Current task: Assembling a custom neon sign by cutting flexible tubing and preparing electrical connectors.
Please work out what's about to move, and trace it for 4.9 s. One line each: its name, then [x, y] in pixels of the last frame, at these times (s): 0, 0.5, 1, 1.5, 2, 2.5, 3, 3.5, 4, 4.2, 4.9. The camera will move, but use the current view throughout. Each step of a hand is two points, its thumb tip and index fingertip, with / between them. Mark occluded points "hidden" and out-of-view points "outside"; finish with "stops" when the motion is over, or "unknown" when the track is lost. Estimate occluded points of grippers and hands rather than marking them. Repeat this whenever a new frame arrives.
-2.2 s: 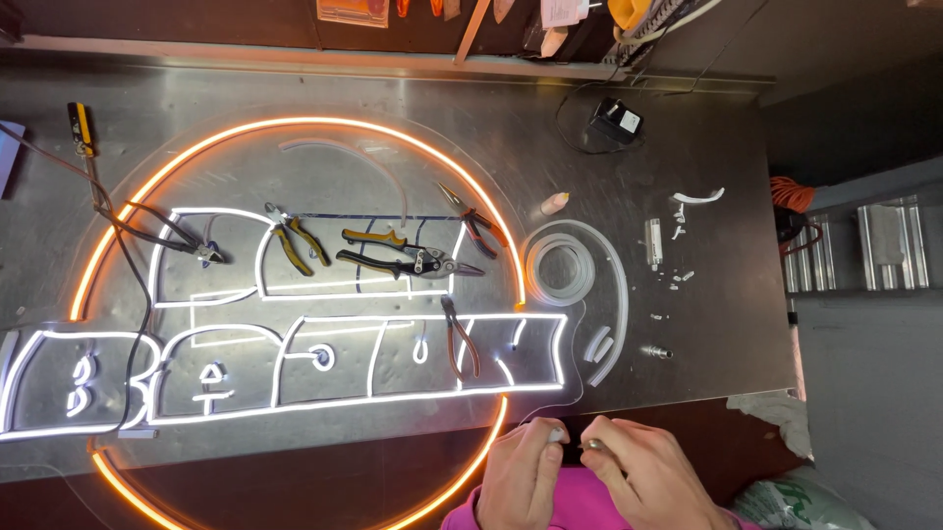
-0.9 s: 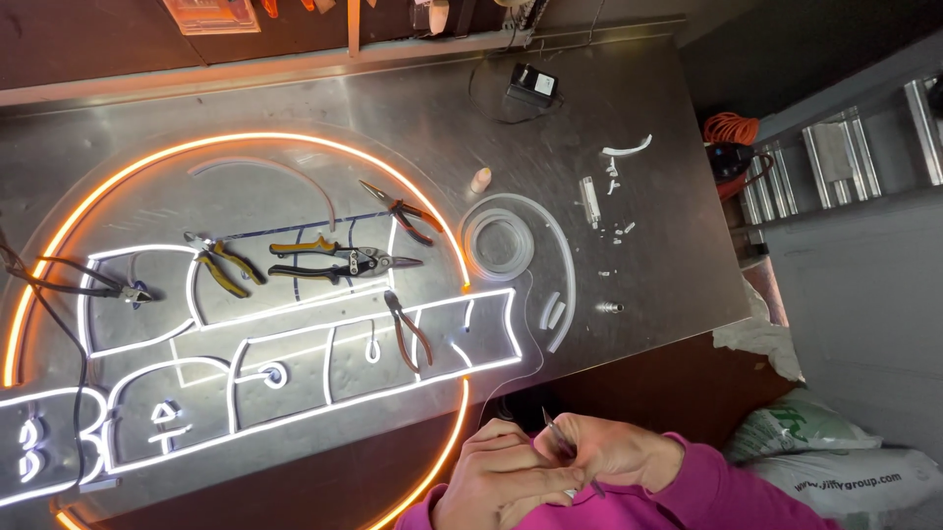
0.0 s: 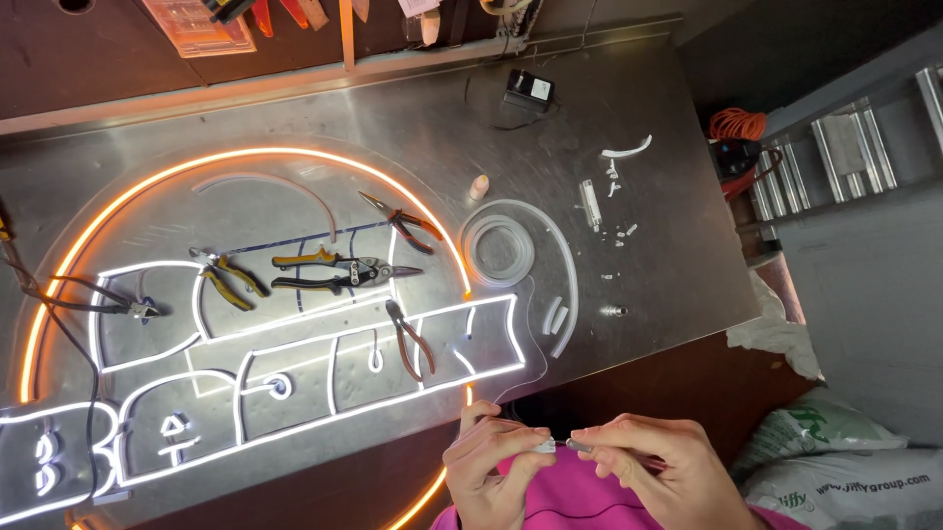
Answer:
metal craft knife: [584, 448] [586, 450] [577, 454] [583, 454] [586, 453] [616, 420] [633, 351] [639, 252] [525, 308] [509, 311] [143, 447]
short white tubing piece: [545, 446] [557, 445] [559, 452] [561, 454] [569, 453] [590, 434] [564, 414] [518, 425] [462, 446] [430, 490] outside
left hand: [560, 456]/[547, 444] [571, 456]/[560, 442] [577, 467]/[561, 448] [575, 475]/[561, 448] [579, 474]/[571, 450] [587, 440]/[580, 437] [559, 418]/[558, 422] [529, 427]/[521, 423] [469, 457]/[459, 454] [433, 500]/[427, 498] outside
right hand: [602, 460]/[575, 441] [615, 460]/[584, 452] [598, 462]/[577, 455] [609, 465]/[582, 454] [614, 462]/[585, 455] [583, 447]/[592, 451] [601, 372]/[606, 373] [632, 255]/[627, 232] [545, 315]/[523, 306] [528, 318]/[518, 310] [290, 428]/[297, 411]

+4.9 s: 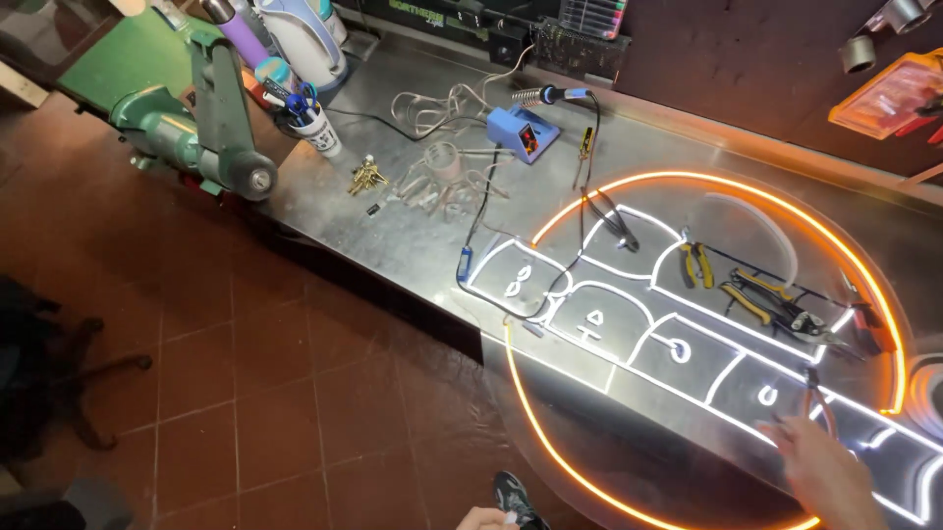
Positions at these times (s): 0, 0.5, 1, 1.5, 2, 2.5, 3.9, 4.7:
metal craft knife: [647, 362] [446, 266] [407, 224] [418, 223] [407, 187] [400, 199] [405, 220] [408, 219]
short white tubing piece: [510, 517] [430, 419] [369, 301] [392, 218] [401, 198] [394, 188] [390, 178] [392, 176]
left hand: [516, 529]/[505, 524] [432, 435]/[427, 425] [371, 304]/[364, 281] [393, 226]/[399, 215] [395, 198]/[397, 207] [391, 190]/[398, 191] [390, 180]/[398, 174] [388, 178]/[396, 180]
right hand: [778, 442]/[773, 434] [452, 275]/[455, 270] [418, 230]/[420, 223] [398, 222]/[398, 223] [405, 185]/[409, 194] [394, 198]/[395, 213] [400, 226]/[401, 233] [403, 227]/[404, 230]

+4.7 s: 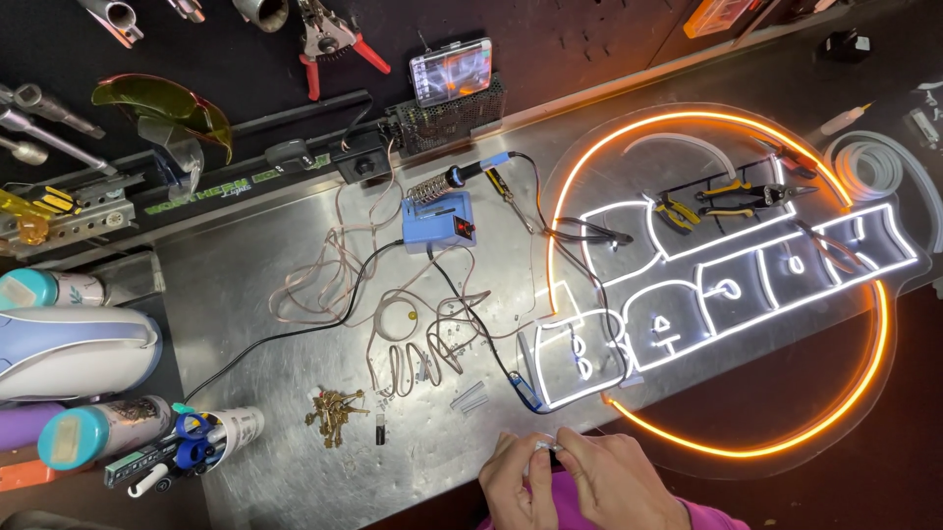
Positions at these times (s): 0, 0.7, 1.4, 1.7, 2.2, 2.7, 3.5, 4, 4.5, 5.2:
metal craft knife: [557, 448] [562, 446] [607, 435] [591, 438] [570, 445] [585, 436] [584, 465] [582, 479] [583, 486] [585, 507]
short white tubing piece: [542, 445] [546, 442] [562, 454] [551, 466] [574, 495] [555, 464] [555, 467] [559, 478] [564, 487] [567, 509]
left hand: [543, 453]/[553, 445] [548, 452]/[556, 440] [561, 461]/[563, 461] [556, 476]/[554, 457] [576, 499]/[583, 482] [570, 467]/[556, 458] [571, 472]/[553, 463] [565, 487]/[557, 481] [568, 490]/[560, 489] [582, 515]/[561, 508]
right hand: [567, 462]/[578, 467] [575, 464]/[583, 468] [564, 461]/[571, 459] [560, 472]/[570, 474] [589, 503]/[589, 493] [597, 454]/[563, 426] [605, 475]/[578, 461] [620, 501]/[582, 477] [617, 506]/[579, 480] [610, 523]/[581, 505]

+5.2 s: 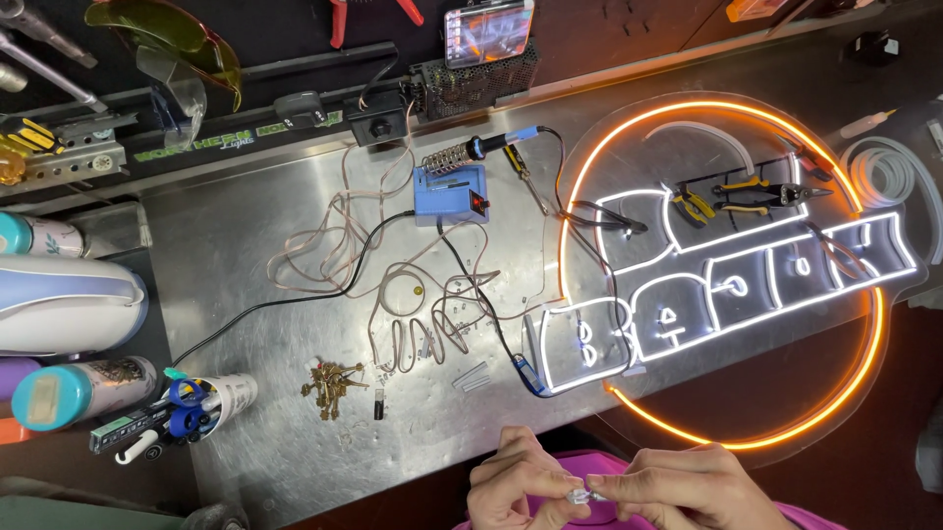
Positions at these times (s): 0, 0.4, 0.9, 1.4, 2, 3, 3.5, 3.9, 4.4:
metal craft knife: [598, 496] [608, 504] [610, 501] [615, 499] [614, 497] [611, 504] stops
short white tubing piece: [579, 496] [581, 504] [579, 502] [585, 499] [587, 495] [590, 501] [592, 504] [597, 508] [599, 511]
left hand: [596, 504]/[573, 494] [599, 510]/[576, 497] [600, 511]/[576, 495] [605, 506]/[580, 492] [603, 502]/[582, 491] [610, 511]/[587, 497] [613, 513]/[589, 501] stops
right hand: [625, 513]/[595, 494] [634, 516]/[606, 499] [637, 515]/[608, 499] [650, 520]/[621, 497] [641, 517]/[621, 499] [631, 517]/[611, 495] [630, 518]/[608, 500] [633, 513]/[612, 499] [645, 527]/[617, 502]

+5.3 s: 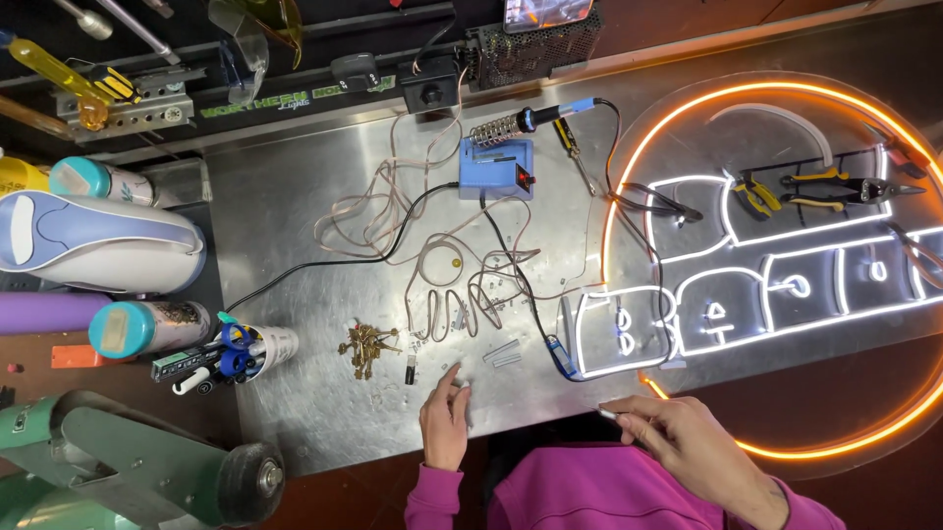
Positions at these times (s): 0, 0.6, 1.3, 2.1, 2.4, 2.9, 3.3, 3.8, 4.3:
short white tubing piece: [460, 383] [534, 397] [536, 390] [525, 391] stops
short white tubing piece: [507, 361] [507, 361] [534, 379] [576, 409] stops
left hand: [467, 393]/[460, 366] [547, 392]/[539, 394] [529, 372]/[532, 362] [574, 412]/[583, 413] [578, 411]/[586, 419] [581, 413]/[589, 416] [585, 415]/[594, 405] [584, 419]/[589, 396] [582, 420]/[593, 403]
right hand: [623, 424]/[602, 413] [633, 431]/[614, 420] [625, 420]/[616, 415] [605, 428]/[617, 434] [607, 431]/[620, 434] [609, 434]/[622, 436] [611, 432]/[626, 434] [609, 431]/[624, 434] [607, 427]/[618, 429]

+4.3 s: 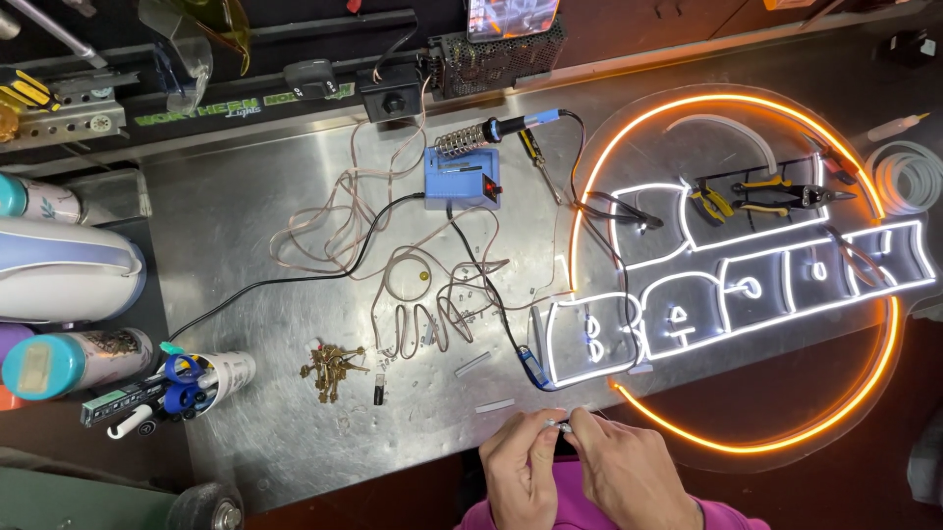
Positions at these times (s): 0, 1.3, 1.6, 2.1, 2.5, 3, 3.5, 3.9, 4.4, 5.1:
metal craft knife: [566, 427] [566, 427] [570, 427] [563, 426] [570, 422] [612, 426] [602, 440] [585, 429] [578, 439] [579, 449]
short white tubing piece: [553, 424] [554, 426] [559, 425] [551, 423] [554, 422] [559, 434] [565, 466] [553, 433] [561, 435] [568, 451]
left hand: [551, 432]/[562, 414] [557, 432]/[567, 415] [557, 430]/[564, 410] [553, 429]/[566, 416] [549, 431]/[559, 411] [556, 443]/[561, 431] [563, 474]/[558, 475] [557, 447]/[563, 440] [560, 445]/[566, 438] [567, 457]/[575, 439]
right hand: [576, 435]/[587, 437] [573, 433]/[586, 434] [579, 438]/[593, 439] [573, 434]/[585, 433] [577, 435]/[587, 434] [564, 446]/[571, 435] [564, 465]/[576, 464] [585, 457]/[576, 437] [583, 453]/[588, 457] [589, 465]/[604, 473]

